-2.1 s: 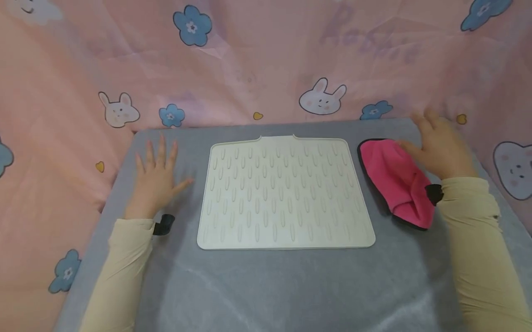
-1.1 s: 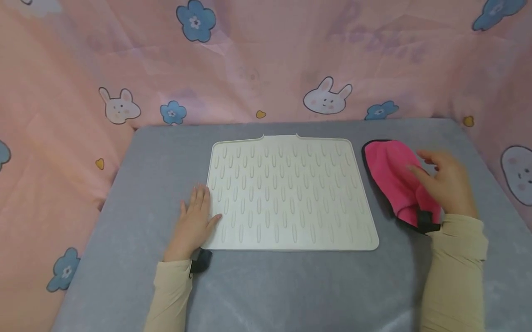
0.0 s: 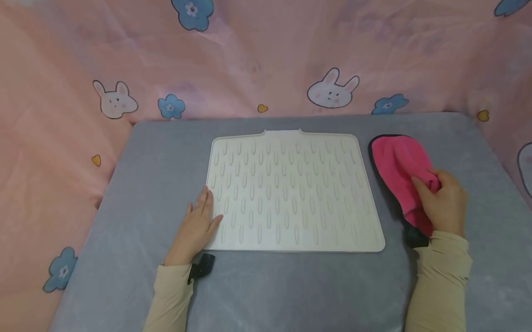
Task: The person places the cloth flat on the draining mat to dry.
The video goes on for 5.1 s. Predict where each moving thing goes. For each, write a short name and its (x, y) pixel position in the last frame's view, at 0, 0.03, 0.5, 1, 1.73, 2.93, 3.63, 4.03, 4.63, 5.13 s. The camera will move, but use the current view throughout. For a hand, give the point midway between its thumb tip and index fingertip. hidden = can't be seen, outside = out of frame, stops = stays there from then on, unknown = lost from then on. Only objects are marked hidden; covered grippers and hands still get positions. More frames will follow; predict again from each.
pink cloth with black trim: (406, 179) (406, 179) (405, 179) (404, 175) (395, 177) (373, 181) (357, 182) (338, 176) (305, 178) (296, 192)
right hand: (426, 176) (426, 175) (425, 175) (430, 170) (420, 160) (396, 161) (381, 166) (360, 157) (322, 158) (305, 178)

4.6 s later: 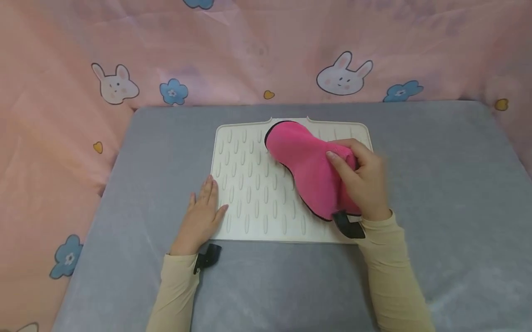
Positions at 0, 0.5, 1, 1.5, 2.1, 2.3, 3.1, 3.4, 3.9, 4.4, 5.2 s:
pink cloth with black trim: (315, 170) (304, 183) (295, 188) (296, 189) (301, 191) (301, 191) (301, 191) (302, 191) (302, 191) (302, 189) (303, 186)
right hand: (335, 149) (315, 169) (297, 187) (300, 186) (351, 162) (355, 160) (342, 172) (341, 177) (340, 179) (343, 173) (351, 166)

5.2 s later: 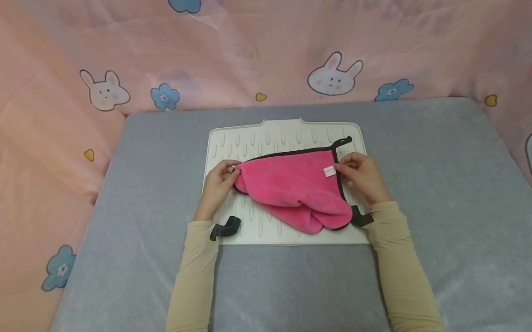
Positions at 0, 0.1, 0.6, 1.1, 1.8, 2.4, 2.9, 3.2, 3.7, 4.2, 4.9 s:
pink cloth with black trim: (297, 187) (297, 186) (301, 184) (302, 184) (297, 184) (298, 184) (299, 182) (297, 180) (292, 179) (293, 181) (292, 176)
left hand: (249, 167) (249, 168) (253, 172) (261, 179) (244, 170) (244, 170) (250, 186) (245, 179) (232, 168) (244, 178) (239, 167)
right hand: (344, 166) (345, 164) (351, 160) (350, 160) (344, 167) (348, 162) (353, 158) (353, 158) (350, 160) (349, 161) (355, 158)

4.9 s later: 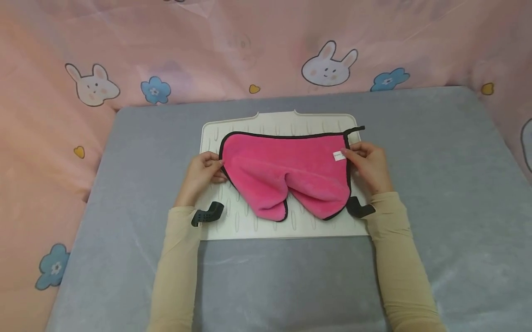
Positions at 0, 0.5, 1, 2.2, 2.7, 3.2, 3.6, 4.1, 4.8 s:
pink cloth with black trim: (287, 171) (288, 164) (286, 160) stops
left hand: (232, 162) (232, 151) (231, 147) (243, 182) (243, 186) (235, 179) (228, 176) (232, 185) (233, 188)
right hand: (350, 151) (352, 139) (348, 129) (349, 173) (348, 170) (350, 169) (353, 165) (350, 178) (346, 181)

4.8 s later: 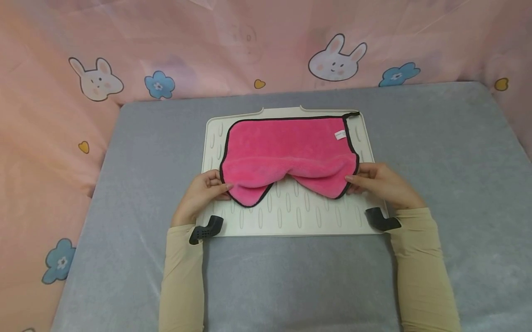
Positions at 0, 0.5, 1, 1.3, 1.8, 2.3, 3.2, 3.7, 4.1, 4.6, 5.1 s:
pink cloth with black trim: (289, 159) (289, 156) (290, 156) (290, 156) (290, 156) (290, 156) (291, 162) (290, 164) (291, 165) (290, 168) (290, 171)
left hand: (238, 186) (235, 180) (232, 178) (234, 179) (239, 184) (236, 181) (236, 187) (235, 192) (232, 195) (229, 201) (233, 206)
right hand: (352, 179) (361, 173) (369, 170) (367, 172) (365, 175) (368, 171) (364, 184) (365, 188) (366, 190) (365, 197) (366, 201)

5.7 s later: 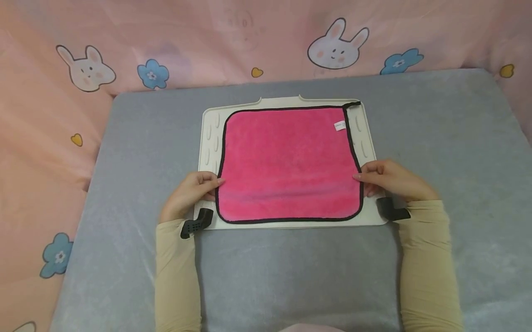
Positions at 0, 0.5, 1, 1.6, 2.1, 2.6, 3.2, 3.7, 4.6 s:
left hand: (231, 187) (236, 172) (241, 148) (232, 132) (237, 143) (236, 182) (234, 193) (231, 196) (228, 204)
right hand: (364, 183) (360, 167) (354, 147) (353, 121) (350, 138) (357, 177) (362, 191) (364, 193) (368, 201)

